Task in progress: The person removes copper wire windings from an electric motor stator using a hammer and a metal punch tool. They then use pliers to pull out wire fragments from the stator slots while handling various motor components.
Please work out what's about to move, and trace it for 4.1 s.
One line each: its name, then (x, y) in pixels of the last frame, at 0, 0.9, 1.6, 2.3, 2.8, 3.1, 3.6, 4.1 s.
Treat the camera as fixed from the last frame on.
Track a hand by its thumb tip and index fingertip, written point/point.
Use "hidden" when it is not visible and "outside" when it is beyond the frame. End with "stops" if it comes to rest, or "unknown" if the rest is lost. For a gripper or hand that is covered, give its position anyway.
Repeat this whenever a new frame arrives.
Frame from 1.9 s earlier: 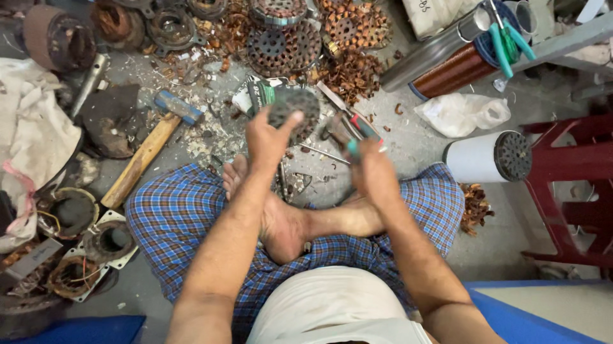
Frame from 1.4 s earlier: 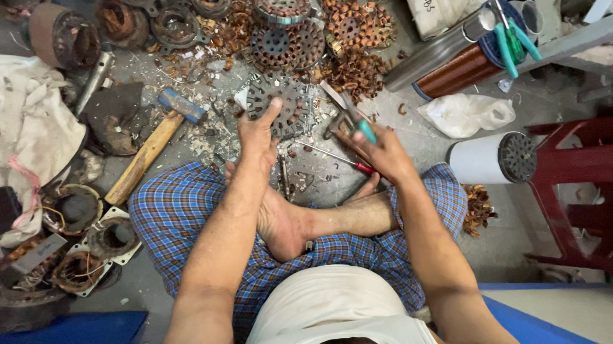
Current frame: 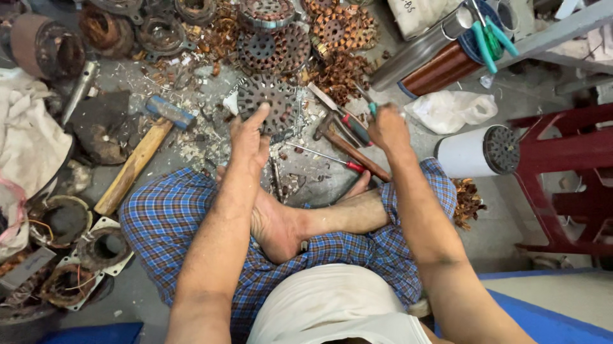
bare gray slotted stator: (265, 103) (280, 105) (290, 114) (271, 104) (270, 105) (275, 106) (280, 109) (271, 102)
teal-handled pliers: (371, 104) (310, 158) (316, 156) (379, 95) (325, 146) (318, 146) (314, 154) (341, 146)
left hand: (269, 108)/(249, 109) (279, 109)/(270, 101) (290, 113)/(281, 109) (268, 104)/(257, 100) (273, 103)/(258, 98) (277, 104)/(263, 99) (284, 110)/(272, 101) (272, 100)/(246, 101)
right hand: (368, 115)/(375, 112) (319, 151)/(317, 172) (312, 158)/(316, 178) (372, 116)/(377, 109) (326, 158)/(325, 160) (316, 158)/(321, 162) (307, 158)/(317, 167) (329, 153)/(330, 155)

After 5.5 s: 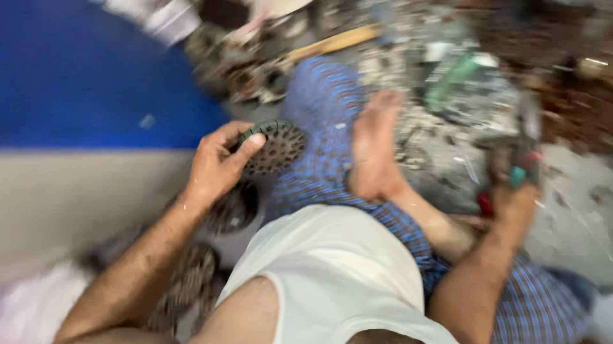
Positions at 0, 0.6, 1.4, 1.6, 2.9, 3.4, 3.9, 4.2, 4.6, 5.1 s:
bare gray slotted stator: (271, 147) (247, 175) hidden hidden hidden hidden hidden hidden hidden hidden
teal-handled pliers: (519, 170) (558, 216) (563, 197) (574, 198) (578, 197) (569, 201) (563, 207) (563, 201) (569, 195) (572, 201)
copper-wound stator with gray center and yellow rim: (552, 59) (552, 59) (552, 59) (553, 58) (564, 48) (541, 49) (596, 32) (531, 101) (515, 113) (494, 107)
copper-wound stator with green rim: (606, 33) (606, 33) (606, 33) outside outside stops
left hand: (260, 137)/(260, 131) (236, 172)/(224, 144) (598, 82)/outside (610, 63)/outside (590, 76)/(580, 31) (556, 94)/(591, 50) outside (576, 87)/(577, 85) (547, 96)/(549, 96) (532, 119)/(530, 99)
right hand: (493, 171)/(499, 168) (525, 199)/(539, 194) (504, 195)/(530, 200) (516, 192)/(537, 198) (513, 194)/(542, 199) (515, 195)/(537, 199) (506, 197)/(534, 202) (503, 195)/(532, 200) (512, 192)/(535, 198) (515, 197)/(543, 203)

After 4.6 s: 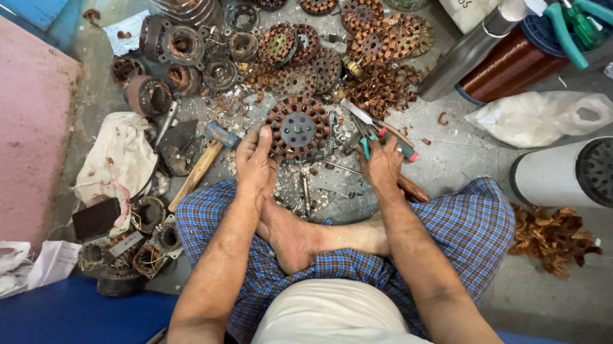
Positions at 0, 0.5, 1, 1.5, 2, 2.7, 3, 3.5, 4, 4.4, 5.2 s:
teal-handled pliers: (365, 137) (368, 139) (363, 142) (363, 142) (382, 134) (386, 141) (373, 144) (360, 140) stops
copper-wound stator with gray center and yellow rim: (297, 129) (297, 131) (296, 138) (298, 134) (297, 135) (294, 135) (294, 133) (298, 134) (300, 130) (301, 132) (306, 138)
rusty long metal snips: (381, 125) (381, 125) (381, 125) (381, 125) (381, 125) (381, 125) (381, 125) (426, 103) (362, 167) (327, 165) (327, 164)
flat blade tool with gray and red handle: (381, 131) (381, 131) (377, 133) (366, 136) stops
left hand: (265, 130)/(272, 125) (294, 131)/(285, 122) (300, 142)/(287, 127) (301, 140)/(290, 124) (299, 143)/(290, 125) (297, 142)/(287, 126) (296, 142)/(287, 126) (298, 140)/(289, 124) (304, 140)/(295, 124) (306, 143)/(299, 125) (304, 149)/(303, 129)
right hand: (358, 158)/(372, 146) (361, 159)/(375, 145) (380, 145)/(390, 135) (363, 174)/(360, 165) (407, 146)/(404, 138) (389, 139)/(399, 124) (380, 149)/(403, 112) (417, 114)/(417, 135) (369, 199)/(370, 198) (329, 187)/(335, 171) (329, 178)/(335, 166)

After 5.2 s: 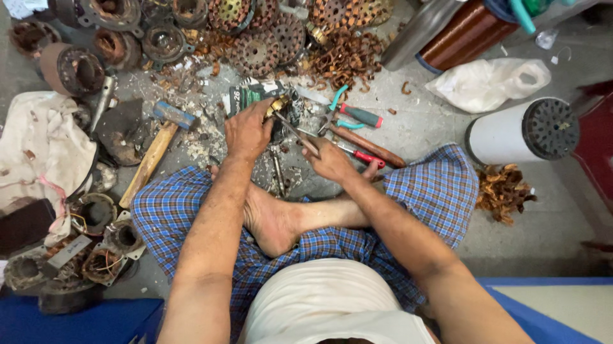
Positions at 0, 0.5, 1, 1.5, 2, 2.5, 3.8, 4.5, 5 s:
right hand: (301, 152)/(306, 138) (295, 153)/(309, 144) (288, 146)/(307, 143) (298, 142)/(306, 139) (302, 148)/(303, 145) (291, 146)/(306, 143) (293, 149)/(305, 143) (302, 148)/(310, 152) (297, 150)/(307, 137)

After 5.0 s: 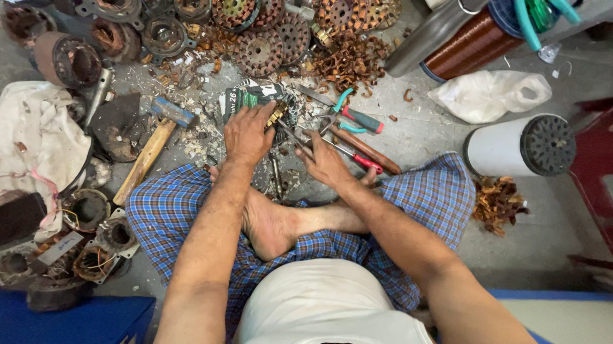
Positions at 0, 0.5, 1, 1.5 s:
rusty long metal snips: (298, 142) (305, 131) (306, 135) (310, 135)
right hand: (296, 151)/(307, 139) (297, 138)/(311, 134) (301, 147)/(309, 150) (307, 150)/(316, 152)

